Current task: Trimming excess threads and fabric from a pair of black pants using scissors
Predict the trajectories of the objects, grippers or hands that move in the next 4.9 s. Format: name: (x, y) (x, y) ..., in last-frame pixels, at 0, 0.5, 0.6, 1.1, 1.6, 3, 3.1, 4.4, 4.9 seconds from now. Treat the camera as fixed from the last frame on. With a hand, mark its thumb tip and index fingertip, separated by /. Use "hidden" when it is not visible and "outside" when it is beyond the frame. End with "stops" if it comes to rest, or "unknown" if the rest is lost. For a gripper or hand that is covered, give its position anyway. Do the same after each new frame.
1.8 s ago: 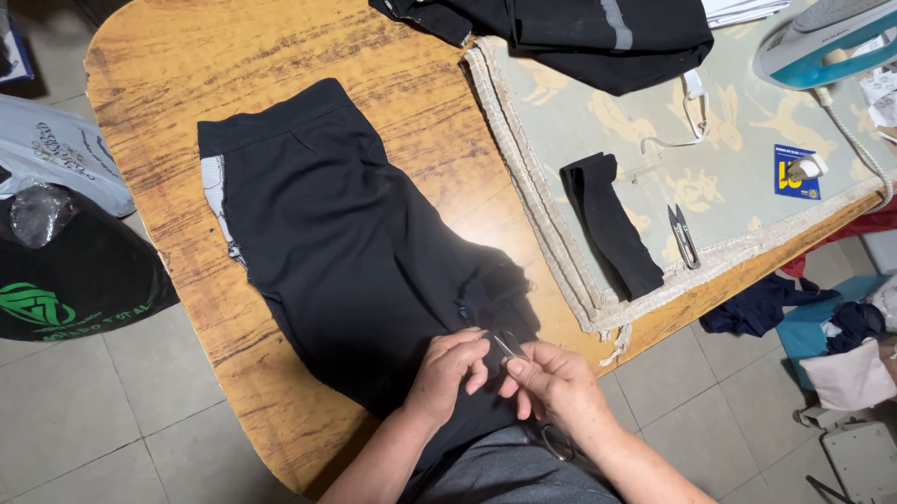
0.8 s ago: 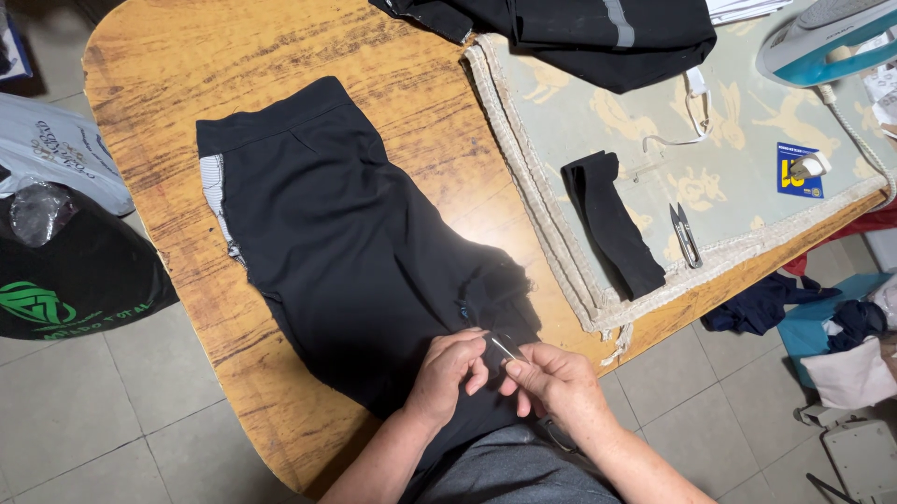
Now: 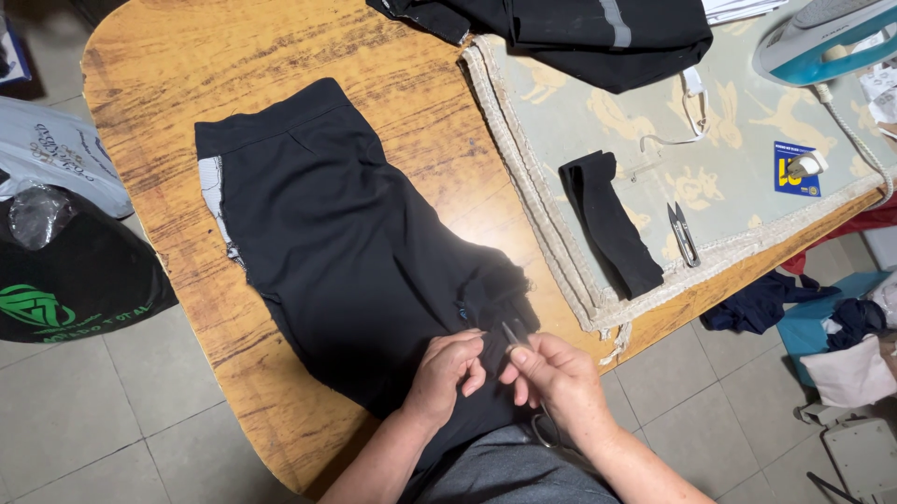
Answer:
large silver scissors: (535, 384) (559, 355) (559, 360) (570, 353) (544, 339) (535, 386) stops
left hand: (480, 341)/(465, 365) (485, 358)/(467, 371) (486, 357)/(466, 369) (485, 336)/(462, 350) (494, 335)/(502, 343) (487, 332)/(465, 355) (491, 340)/(484, 356) (496, 341)/(496, 351) (496, 341)/(495, 354)
right hand: (513, 353)/(509, 371) (538, 336)/(556, 336) (508, 356)/(510, 312) (531, 332)/(527, 337) (494, 303)/(493, 314) (505, 360)/(513, 374) (504, 361)/(508, 372) (508, 354)/(504, 361) (507, 356)/(503, 363)

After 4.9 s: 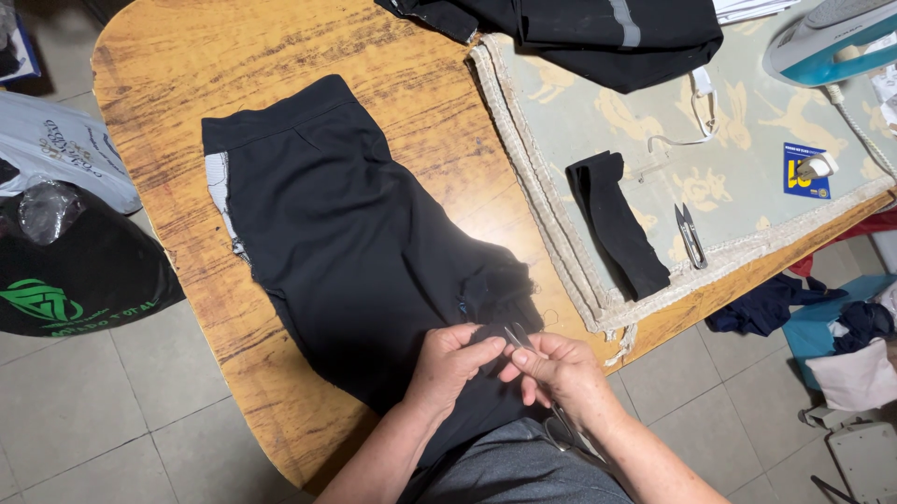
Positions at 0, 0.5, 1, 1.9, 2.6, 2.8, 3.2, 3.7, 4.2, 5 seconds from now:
left hand: (501, 341)/(500, 353) (504, 344)/(495, 361) (498, 343)/(481, 363) (497, 336)/(501, 343) (499, 336)/(503, 344) (498, 336)/(502, 344) (493, 321)/(463, 351) stops

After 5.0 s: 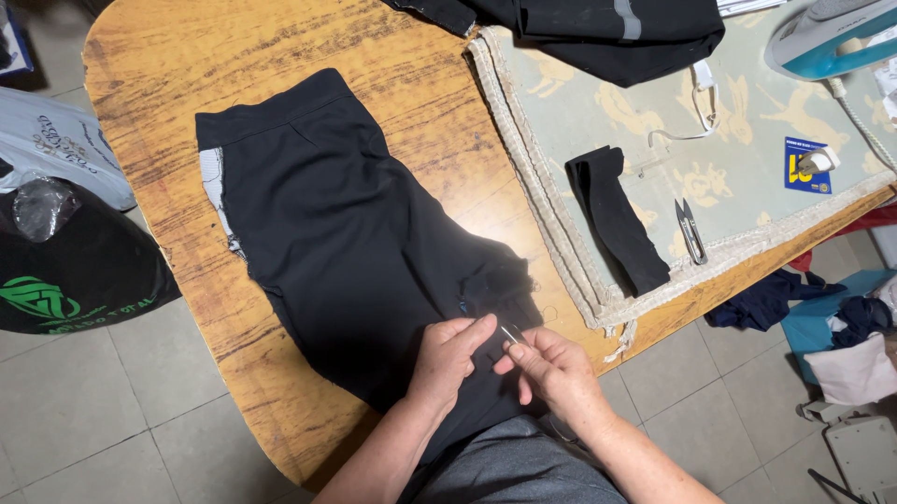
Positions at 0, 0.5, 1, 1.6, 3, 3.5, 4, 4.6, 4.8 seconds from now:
black pants with white pocket lining: (371, 259) (372, 258) (372, 259) (374, 260) hidden hidden hidden (413, 263) (413, 263)
large silver scissors: (540, 379) (539, 379) (537, 379) (534, 379) (618, 222) stops
right hand: (510, 346)/(509, 356) (509, 345)/(511, 358) (508, 345)/(507, 355) (507, 342)/(504, 352) (741, 289)/(735, 268) outside outside (883, 219)/(868, 215) (839, 224)/(817, 224)

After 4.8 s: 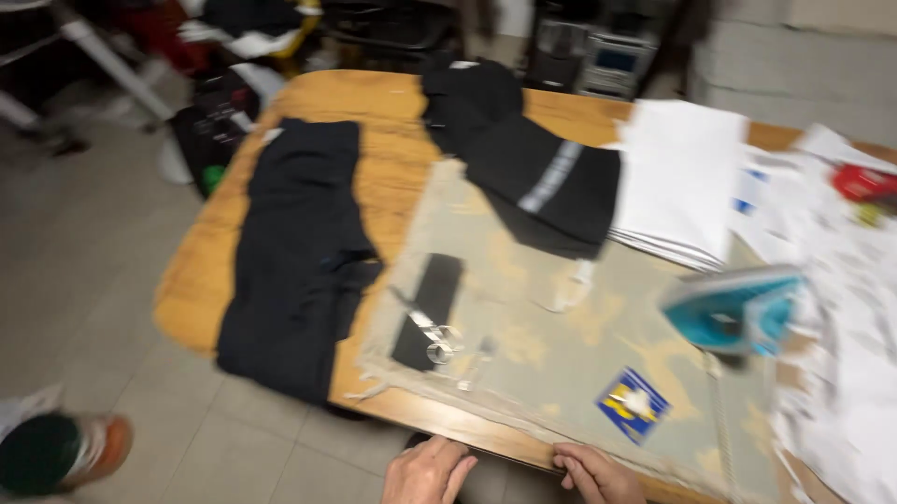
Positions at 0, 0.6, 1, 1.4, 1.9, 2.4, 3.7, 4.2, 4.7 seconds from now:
black pants with white pocket lining: (297, 259) (297, 259) (296, 254) (278, 234) (276, 230) (293, 237) (313, 249) (285, 229) (307, 254)
left hand: (471, 458)/(462, 457) (237, 324)/(242, 332) (310, 285)/(305, 284) (272, 260)/(272, 258) (267, 269)/(268, 262) (283, 283)/(274, 289) (275, 310)/(268, 310) (264, 264)/(255, 255) (326, 219)/(343, 195)
right hand: (567, 461)/(556, 449) (330, 333)/(337, 330) (314, 319)/(316, 326) (269, 308)/(273, 327) (263, 256)/(272, 274) (321, 269)/(326, 277) (379, 301)/(389, 293) (310, 258)/(323, 275) (306, 362)/(311, 384)

